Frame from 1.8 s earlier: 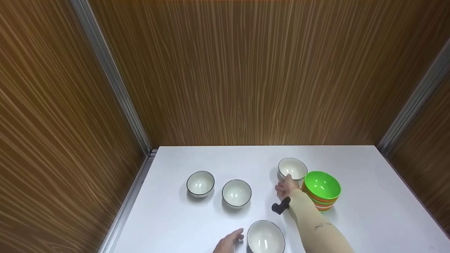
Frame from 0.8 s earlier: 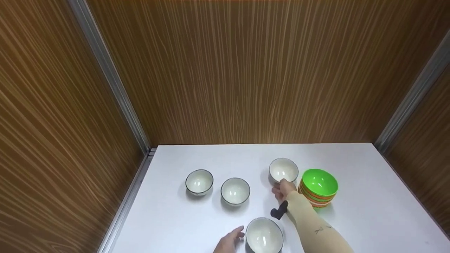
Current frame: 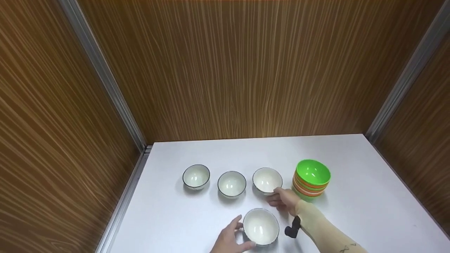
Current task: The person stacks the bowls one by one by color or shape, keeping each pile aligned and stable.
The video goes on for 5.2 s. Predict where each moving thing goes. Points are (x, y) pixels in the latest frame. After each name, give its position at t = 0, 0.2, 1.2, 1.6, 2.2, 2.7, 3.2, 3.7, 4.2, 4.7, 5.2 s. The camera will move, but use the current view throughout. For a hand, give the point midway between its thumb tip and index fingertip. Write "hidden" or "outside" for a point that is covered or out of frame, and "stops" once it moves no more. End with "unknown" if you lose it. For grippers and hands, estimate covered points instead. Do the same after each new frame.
white ceramic bowl with thin dark rim: (267, 181) (269, 185) (273, 193) (270, 191) (261, 204) (260, 215) (261, 223) stops
left hand: (252, 226) (251, 223) (255, 211) (258, 205) (258, 204) (259, 216) (259, 223) (259, 224) (259, 224) (260, 224) (254, 227)
right hand: (275, 192) (277, 195) (288, 191) (284, 188) (273, 194) (275, 203) (273, 209) (273, 210) (273, 209) (273, 208) (279, 207)

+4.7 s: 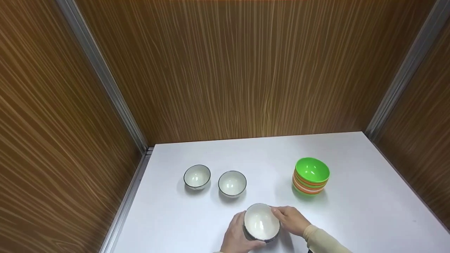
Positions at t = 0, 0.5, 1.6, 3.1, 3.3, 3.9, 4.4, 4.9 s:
white ceramic bowl with thin dark rim: (262, 222) (262, 222) (263, 216) (268, 180) (268, 178) stops
white ceramic bowl with thin dark rim: (263, 233) (263, 233) (265, 233) (267, 194) stops
left hand: (261, 222) (255, 225) (258, 222) (249, 235) (249, 235) unknown
right hand: (273, 206) (279, 205) (272, 219) (276, 185) (276, 183) (276, 182) (278, 187) (272, 205)

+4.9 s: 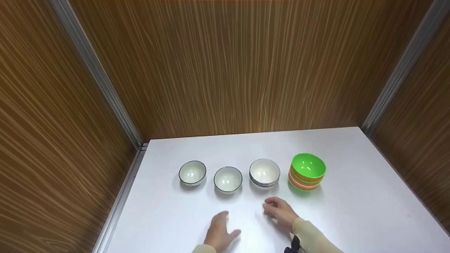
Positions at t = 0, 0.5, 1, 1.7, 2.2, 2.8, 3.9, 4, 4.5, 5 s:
pale ceramic bowl with black rim: (228, 180) (228, 180) (228, 180) (231, 189) (237, 203) (242, 210) (247, 216) stops
left hand: (238, 217) (221, 184) (226, 180) (230, 189) (236, 202) (238, 208) (244, 213) (243, 213) (207, 188) (188, 179)
right hand: (267, 201) (250, 194) (244, 184) (246, 186) (255, 192) (259, 204) (258, 213) stops

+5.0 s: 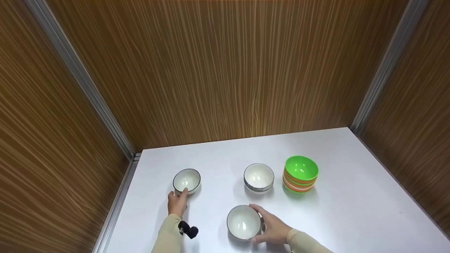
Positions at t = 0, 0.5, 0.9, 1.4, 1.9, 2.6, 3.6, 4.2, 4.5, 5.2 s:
pale ceramic bowl with black rim: (186, 181) (187, 181) (187, 182) (192, 185) (204, 192) (214, 194) (242, 208) (244, 214) (244, 217) (243, 219)
left hand: (183, 188) (181, 188) (186, 187) (189, 191) (200, 198) (207, 199) (232, 208) (242, 215) (242, 217) (241, 220)
right hand: (255, 219) (255, 218) (254, 218) (255, 210) (254, 206) (253, 204) (257, 206) (257, 212) (257, 215) (257, 218)

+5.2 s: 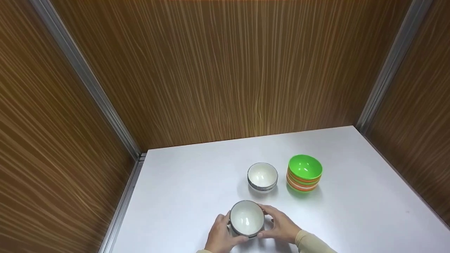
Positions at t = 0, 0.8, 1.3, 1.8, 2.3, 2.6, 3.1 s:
pale ceramic bowl with black rim: (249, 236) (243, 234) (230, 219) (226, 203) (226, 194) stops
pale ceramic bowl with black rim: (247, 218) (243, 216) (232, 204) (227, 190) (226, 181) stops
left hand: (245, 219) (242, 218) (231, 207) (226, 194) (225, 186) (224, 185) (221, 191)
right hand: (260, 216) (256, 214) (246, 205) (241, 203) (242, 209) stops

